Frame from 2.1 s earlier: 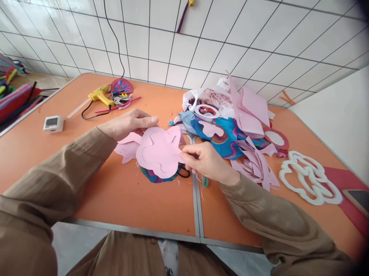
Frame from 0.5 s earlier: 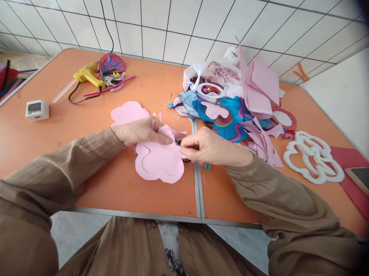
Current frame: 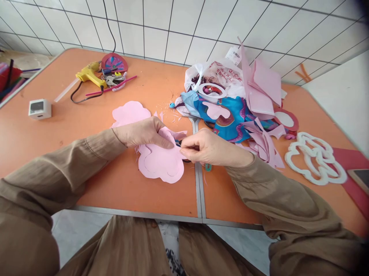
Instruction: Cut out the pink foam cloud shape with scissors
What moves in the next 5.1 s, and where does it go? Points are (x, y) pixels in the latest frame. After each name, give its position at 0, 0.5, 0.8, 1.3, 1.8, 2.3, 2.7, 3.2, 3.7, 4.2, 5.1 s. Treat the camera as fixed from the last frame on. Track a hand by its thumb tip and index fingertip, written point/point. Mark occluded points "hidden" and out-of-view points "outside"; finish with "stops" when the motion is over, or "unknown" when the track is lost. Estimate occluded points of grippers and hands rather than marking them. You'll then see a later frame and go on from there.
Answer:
pink foam cloud shape: (162, 157) (162, 158) (161, 157) (161, 156) (161, 155) (161, 157) (160, 164) (162, 169) (165, 153) (168, 142) (168, 144)
left hand: (175, 148)/(172, 153) (175, 148)/(171, 152) (173, 147)/(170, 152) (173, 146)/(169, 148) (173, 145)/(169, 148) (173, 147)/(170, 149) (175, 156)/(169, 156) (176, 159)/(162, 155) (178, 138)/(169, 142) (178, 132)/(172, 134) (183, 132)/(175, 139)
right hand: (183, 151)/(199, 156) (178, 148)/(187, 158) (178, 142)/(185, 155) (176, 147)/(187, 154) (177, 152)/(183, 157) (174, 152)/(179, 155) (172, 146)/(176, 137) (172, 145)/(179, 150) (181, 132)/(187, 138) (186, 127)/(191, 134) (182, 130)/(187, 137)

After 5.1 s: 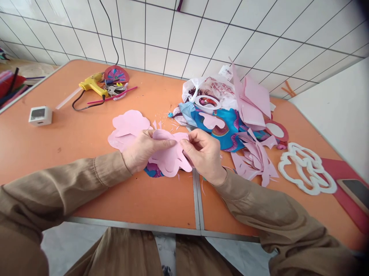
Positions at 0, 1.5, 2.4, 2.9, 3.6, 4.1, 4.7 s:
pink foam cloud shape: (167, 153) (153, 123) (152, 104) (161, 113) (173, 125) (173, 131) (172, 133)
black-handled scissors: hidden (184, 151) (291, 151) (208, 124) (198, 125) stops
left hand: (181, 142)/(174, 147) (163, 105)/(158, 112) (163, 82)/(154, 93) unknown
right hand: (181, 139)/(186, 146) (187, 152)/(179, 146) (232, 157)/(214, 141) (215, 142)/(197, 136) (201, 142)/(190, 138) (188, 145)/(188, 139) (197, 147)/(193, 138)

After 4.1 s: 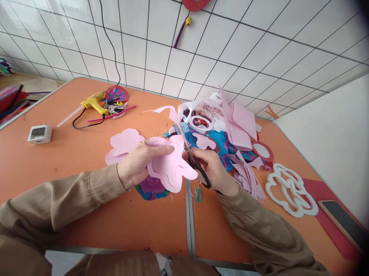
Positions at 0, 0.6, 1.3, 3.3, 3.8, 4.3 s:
pink foam cloud shape: (168, 162) (167, 163) (164, 164) (154, 168) stops
black-handled scissors: (190, 154) (191, 154) (195, 156) hidden (195, 169) (194, 168)
left hand: (180, 146)/(170, 156) (179, 149)/(167, 156) (175, 150)/(170, 156) (167, 159)/(165, 159) stops
right hand: (181, 174)/(182, 164) (189, 178)/(186, 164) (197, 183)/(193, 166) unknown

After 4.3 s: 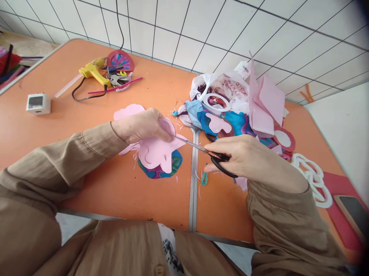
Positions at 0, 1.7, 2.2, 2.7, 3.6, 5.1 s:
pink foam cloud shape: (159, 147) (157, 147) (159, 148) (161, 154) (189, 110) (198, 91)
black-handled scissors: (205, 150) (208, 155) (222, 121) (193, 138) (241, 112) (263, 128)
left hand: (175, 139)/(172, 138) (173, 145)/(167, 142) (175, 145)/(170, 140) (176, 149)/(173, 150) (192, 135)/(181, 138) (203, 123)/(194, 126)
right hand: (199, 166)/(222, 166) (204, 177)/(216, 165) (203, 140)/(204, 128) (180, 150)/(177, 136) (213, 122)/(213, 113) (270, 158)/(227, 134)

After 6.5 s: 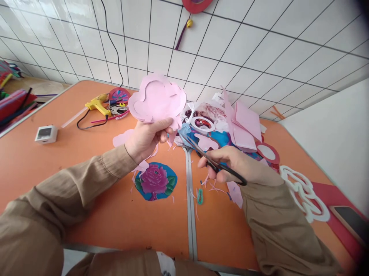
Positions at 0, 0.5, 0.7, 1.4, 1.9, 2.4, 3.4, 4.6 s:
pink foam cloud shape: (157, 103) (157, 104) (159, 108) (161, 110) (163, 112) stops
black-handled scissors: (203, 155) (191, 151) (190, 150) (191, 151) (192, 150) stops
left hand: (173, 120)/(170, 127) (175, 122)/(171, 130) (177, 123)/(173, 134) (179, 125)/(175, 138) (180, 128)/(175, 140) (180, 129)/(177, 138) (180, 130)/(176, 139) (179, 131)/(176, 141)
right hand: (209, 183)/(200, 171) (189, 171)/(181, 162) (189, 168)/(181, 161) (190, 170)/(181, 162) (189, 168)/(182, 160) (183, 167)/(181, 159) (184, 167)/(186, 160) (185, 166)/(187, 160)

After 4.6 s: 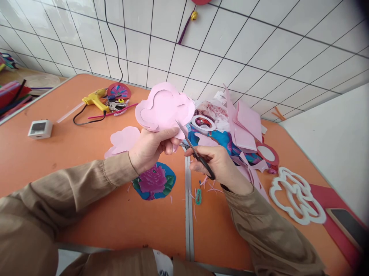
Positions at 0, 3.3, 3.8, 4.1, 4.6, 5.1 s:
pink foam cloud shape: (165, 110) (153, 166) (155, 162) (154, 157) (159, 143) (171, 144)
black-handled scissors: (193, 149) (202, 178) (201, 172) (205, 171) (226, 142) (211, 143)
left hand: (180, 129)/(176, 140) (167, 156)/(166, 153) (174, 153)/(171, 152) (171, 146)/(166, 147) (170, 130)/(165, 131) (181, 130)/(171, 135)
right hand: (184, 166)/(186, 160) (212, 213)/(205, 192) (209, 204)/(198, 185) (218, 206)/(201, 183) (219, 167)/(206, 154) (188, 161)/(195, 147)

